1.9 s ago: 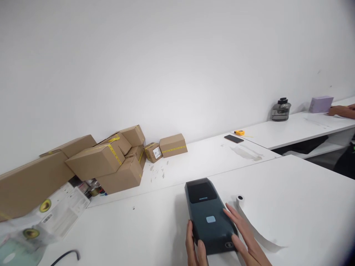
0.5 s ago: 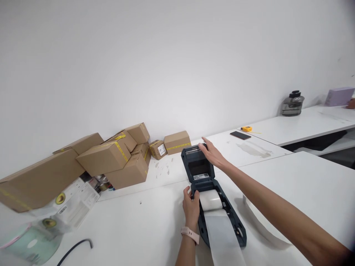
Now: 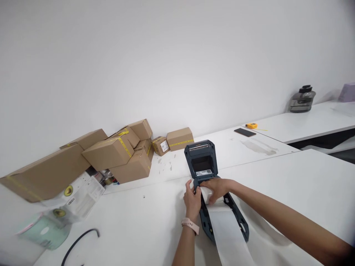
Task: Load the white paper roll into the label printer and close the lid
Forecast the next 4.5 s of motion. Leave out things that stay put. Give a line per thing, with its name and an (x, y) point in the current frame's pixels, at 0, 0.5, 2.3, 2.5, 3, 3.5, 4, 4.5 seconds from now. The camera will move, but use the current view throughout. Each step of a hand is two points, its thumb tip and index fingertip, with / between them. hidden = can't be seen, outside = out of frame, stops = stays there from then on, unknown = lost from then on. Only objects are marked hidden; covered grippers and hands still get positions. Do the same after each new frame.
large wide white label roll: (210, 196) (216, 191) (229, 176) stops
right hand: (213, 206)/(200, 190) (230, 202)/(209, 186) unknown

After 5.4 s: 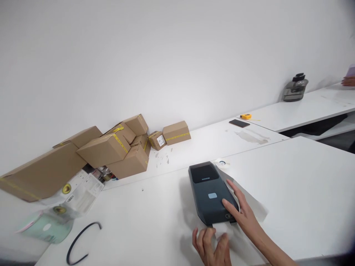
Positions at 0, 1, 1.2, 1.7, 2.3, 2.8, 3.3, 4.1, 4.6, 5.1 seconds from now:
dark teal label printer with hinged lid: (211, 194) (212, 193) (212, 193) (211, 193) (210, 193) (210, 190) (209, 188) (209, 186) stops
small white paper roll with black core: hidden hidden hidden hidden hidden hidden (208, 191) (210, 193) (242, 163) hidden
left hand: (222, 238)/(227, 237) (203, 206)/(195, 198) (204, 215)/(196, 208) (224, 226)/(229, 239) (198, 222)/(196, 217) (193, 208)/(188, 196) (198, 178)/(188, 172) stops
right hand: (225, 198)/(225, 182) (226, 199)/(227, 188) (228, 203)/(227, 187) (233, 207)/(222, 196) (218, 206)/(212, 197) (227, 199)/(223, 180) (199, 132)/(195, 131) (206, 191)/(205, 193) (243, 167)/(235, 164) unknown

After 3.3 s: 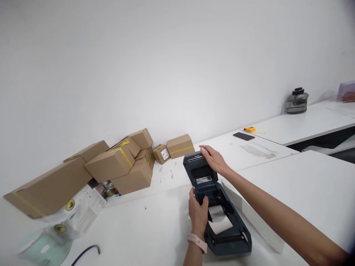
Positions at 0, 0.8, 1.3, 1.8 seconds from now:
small white paper roll with black core: (215, 211) (218, 214) (249, 180) hidden
right hand: (202, 148)/(199, 147) (213, 212)/(213, 213) (250, 185)/(242, 181) unknown

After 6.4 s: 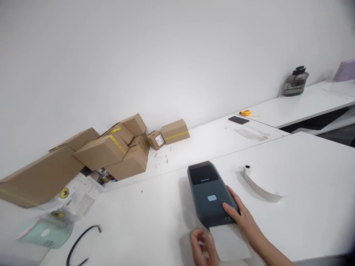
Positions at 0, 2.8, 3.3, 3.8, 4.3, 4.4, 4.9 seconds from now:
dark teal label printer with hinged lid: (210, 195) (210, 194) (210, 191) (208, 188) (206, 185) stops
left hand: (207, 228)/(205, 229) (198, 212)/(190, 200) (195, 208)/(186, 195) (191, 176)/(188, 172) (193, 178)/(189, 172) (192, 178)/(189, 173) (192, 177)/(184, 172)
right hand: (225, 199)/(226, 186) (236, 207)/(234, 187) (234, 204)/(230, 184) (201, 141)/(199, 133) (196, 131)/(197, 128) (200, 148)/(198, 147) (205, 196)/(196, 182)

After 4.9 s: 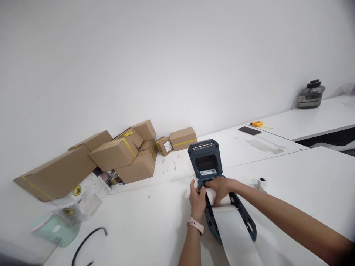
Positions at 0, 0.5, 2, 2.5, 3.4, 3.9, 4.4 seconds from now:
large wide white label roll: (216, 196) (236, 182) (235, 172) stops
small white paper roll with black core: (262, 183) hidden hidden hidden (220, 202) stops
left hand: (203, 186)/(195, 181) (203, 187)/(198, 180) (203, 187)/(199, 181) (205, 187)/(200, 181) (228, 232)/(235, 233) (230, 239)/(240, 240) (236, 252)/(246, 251)
right hand: (218, 207)/(207, 192) (246, 192)/(222, 178) unknown

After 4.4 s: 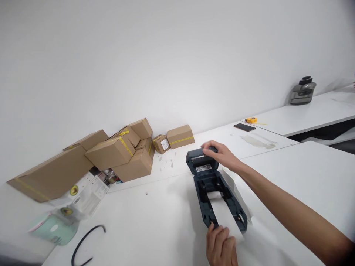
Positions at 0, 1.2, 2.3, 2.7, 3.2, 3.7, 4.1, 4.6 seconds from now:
left hand: (228, 241)/(237, 240) (229, 241)/(216, 219) (224, 251)/(217, 237) (203, 220)/(196, 205) (190, 179)/(187, 173) (203, 180)/(194, 174) (200, 181)/(192, 172) (198, 181)/(189, 172)
right hand: (204, 149)/(204, 151) (233, 206)/(237, 192) (228, 214)/(217, 204) (231, 213)/(222, 200) (219, 158)/(213, 149) (211, 156)/(206, 155) (212, 192)/(213, 196) (216, 195)/(210, 191)

